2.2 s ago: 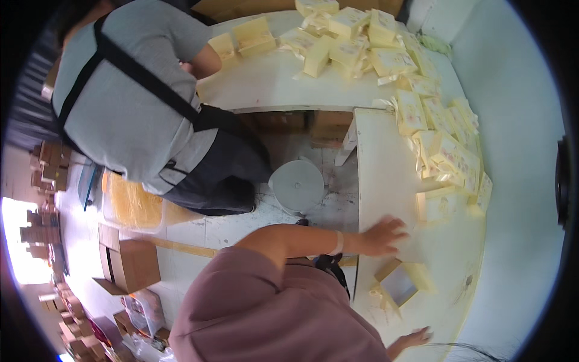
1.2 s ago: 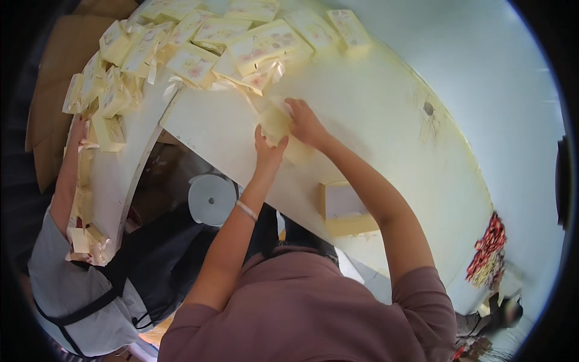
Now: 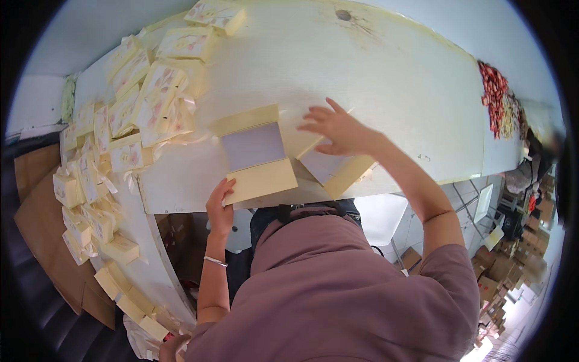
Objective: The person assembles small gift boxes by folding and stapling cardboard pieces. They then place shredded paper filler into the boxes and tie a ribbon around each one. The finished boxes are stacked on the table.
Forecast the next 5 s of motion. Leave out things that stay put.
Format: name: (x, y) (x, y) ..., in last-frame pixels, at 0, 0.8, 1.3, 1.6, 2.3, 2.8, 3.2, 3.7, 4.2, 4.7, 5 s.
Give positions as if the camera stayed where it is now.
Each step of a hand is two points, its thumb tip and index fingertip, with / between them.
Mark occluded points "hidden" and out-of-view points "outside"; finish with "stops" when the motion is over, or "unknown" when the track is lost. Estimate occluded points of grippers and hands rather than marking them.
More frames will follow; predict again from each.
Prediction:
yellow gift box: (331, 163) (377, 123) (372, 141) (384, 151) (362, 161) (357, 173) (358, 179) (364, 164) (386, 145) (402, 136) (402, 136)
yellow gift box: (254, 150) (302, 144) (305, 140) (307, 151) (338, 156) (338, 156) (338, 156) (315, 155) (329, 146) (355, 129) (355, 129)
left hand: (228, 201)/(232, 184) (272, 176)/(275, 173) (281, 178)/(285, 174) (281, 193)/(290, 185) (368, 122)/(371, 119) (362, 131)/(353, 130) (358, 141)/(353, 139) (344, 194)/(343, 171) (361, 174)/(359, 174) (222, 82)/(191, 58) (188, 105)/(159, 87)
right hand: (314, 138)/(305, 126) (368, 155)/(368, 154) (378, 175)/(371, 160) (403, 170)/(399, 161) (378, 125)/(374, 126) (378, 134)/(378, 138) (379, 144)/(376, 142) (391, 152)/(389, 142) (410, 125)/(404, 123) (438, 132)/(449, 119) (261, 140)/(271, 116)

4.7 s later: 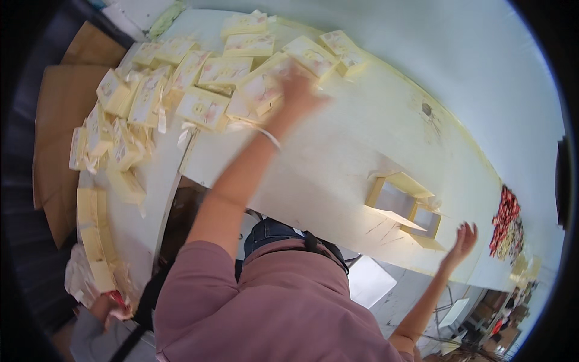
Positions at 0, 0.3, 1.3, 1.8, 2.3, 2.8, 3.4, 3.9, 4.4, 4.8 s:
yellow gift box: (426, 222) (426, 222) (426, 222) (426, 222) (426, 222) (426, 222) (426, 222) (426, 222) (426, 222) (458, 241)
yellow gift box: (395, 198) (395, 198) (395, 198) (395, 198) (395, 198) (395, 198) (395, 198) (395, 198) (432, 219) (438, 226)
yellow gift box: (267, 83) (289, 86) (331, 182) (380, 193) (399, 202) (399, 202) (399, 202) (399, 202) (399, 202) (412, 215)
yellow gift box: (252, 107) (252, 107) (252, 107) (252, 107) (264, 108) (310, 157) (315, 164) (344, 179) (370, 181) (382, 193)
left hand: (334, 110)/(322, 74) (291, 108)/(274, 75) (299, 191)/(299, 186) (351, 208)/(362, 206) (262, 105)/(249, 86) (278, 173)/(275, 156) (292, 165)/(291, 147) (306, 185)/(306, 185) (335, 190)/(342, 188) (351, 202)/(360, 197)
right hand: (459, 228)/(469, 222) (343, 173)/(353, 160) (354, 158)/(363, 157) (400, 170)/(408, 171) (344, 146)/(348, 137) (318, 151)/(342, 135) (315, 182)/(320, 160) (366, 151)/(378, 148) (431, 235)/(430, 232) (444, 253)/(445, 238)

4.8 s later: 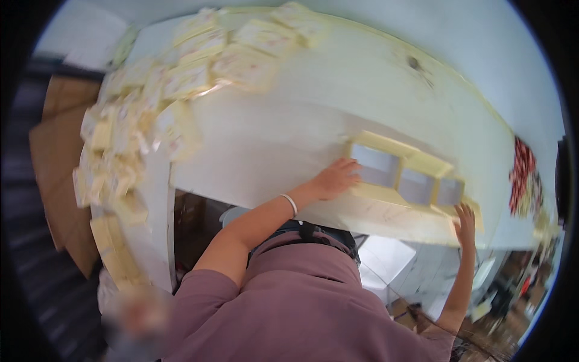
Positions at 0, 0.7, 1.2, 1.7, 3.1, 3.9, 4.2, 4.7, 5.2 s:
yellow gift box: (178, 131) (240, 156) (256, 159) (311, 144) (323, 152) stops
left hand: (343, 182)/(353, 175) (235, 167)/(224, 142) (239, 169)/(231, 157) (280, 162)/(280, 163) (459, 211)/(457, 206) outside outside (268, 343)/(277, 337) (268, 325)/(280, 327)
right hand: (459, 222)/(458, 206) (259, 155)/(243, 140) (270, 143)/(273, 135) (350, 105)/(367, 90) (506, 201)/(511, 190) (292, 295)/(283, 298) (260, 320)/(254, 321) (233, 322)/(223, 323) (188, 310)/(178, 309)

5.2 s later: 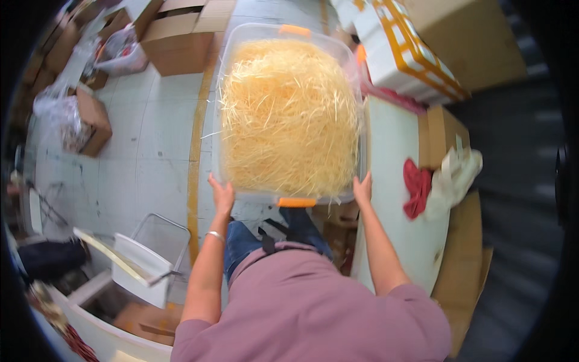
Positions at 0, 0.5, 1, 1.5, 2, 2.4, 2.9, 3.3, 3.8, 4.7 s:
clear plastic bin of shredded paper: (289, 118) (287, 121) (257, 126) (172, 178) (173, 165) (182, 182) (174, 219) (157, 237) stops
handful of shredded paper filler: hidden hidden hidden hidden hidden hidden hidden (159, 256) (99, 245) (120, 306)
left hand: (229, 182)/(212, 173) (230, 182)/(212, 172) (200, 201)/(181, 191) (175, 262)/(158, 273) (220, 237)/(206, 254) (208, 269)/(192, 276) (192, 309)/(180, 312) (167, 270)/(143, 269) (190, 276)/(171, 275) (150, 320)/(120, 324)
right hand: (354, 177)/(369, 171) (356, 178)/(370, 165) (334, 180)/(346, 164) (249, 229)/(253, 219) (245, 163)/(242, 166) (248, 204)/(251, 204) (198, 275)/(179, 262) (168, 267)/(165, 264) (99, 241)/(94, 240) (125, 306)/(118, 306)

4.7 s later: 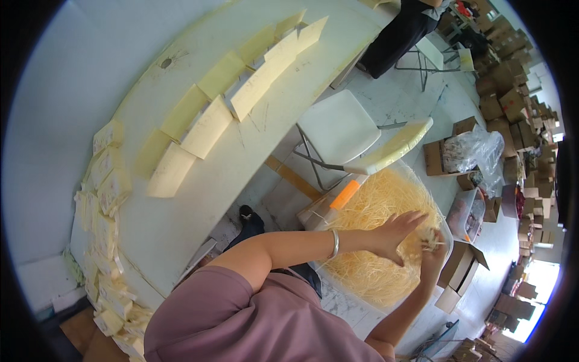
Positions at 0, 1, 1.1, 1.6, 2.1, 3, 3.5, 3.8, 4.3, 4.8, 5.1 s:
handful of shredded paper filler: (427, 239) (244, 10) outside (309, 46) (300, 39) (304, 50) (309, 49) (310, 39) (306, 44) (304, 30) (312, 29)
left hand: (402, 256)/(423, 216) (221, 0)/(219, 1) outside (308, 40)/(307, 43) (297, 44)/(297, 42) (296, 58)/(297, 59) (304, 51)/(308, 49) (304, 52)/(311, 46) (304, 57)/(309, 51) (278, 50)/(279, 42) (287, 73)/(285, 67)
right hand: (424, 246)/(427, 231) (248, 6)/(243, 4) outside (308, 44)/(305, 46) (313, 36)/(309, 37) (315, 49)/(314, 54) (317, 44)/(316, 47) (322, 31)/(316, 31) (318, 44)/(320, 45) (328, 39)/(321, 38) (339, 32)/(330, 31)

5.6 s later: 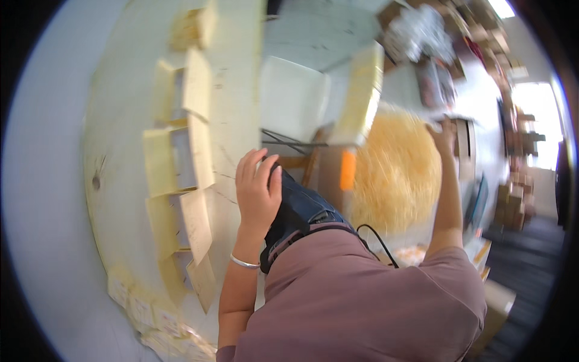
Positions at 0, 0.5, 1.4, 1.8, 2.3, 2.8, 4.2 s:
handful of shredded paper filler: hidden (385, 168) (450, 178) (369, 147) (165, 147) (177, 95) (188, 108)
left hand: (278, 169)/(275, 158) (365, 209)/(373, 189) (421, 201)/(423, 160) (354, 131)/(362, 124) (139, 159)/(134, 151) (166, 106)/(167, 104) (201, 119)/(203, 117)
right hand: (421, 125)/(438, 113) (381, 177)/(383, 172) (455, 165)/(452, 162) (382, 148)/(379, 137) (173, 134)/(166, 133) (180, 89)/(179, 90) (205, 101)/(203, 108)

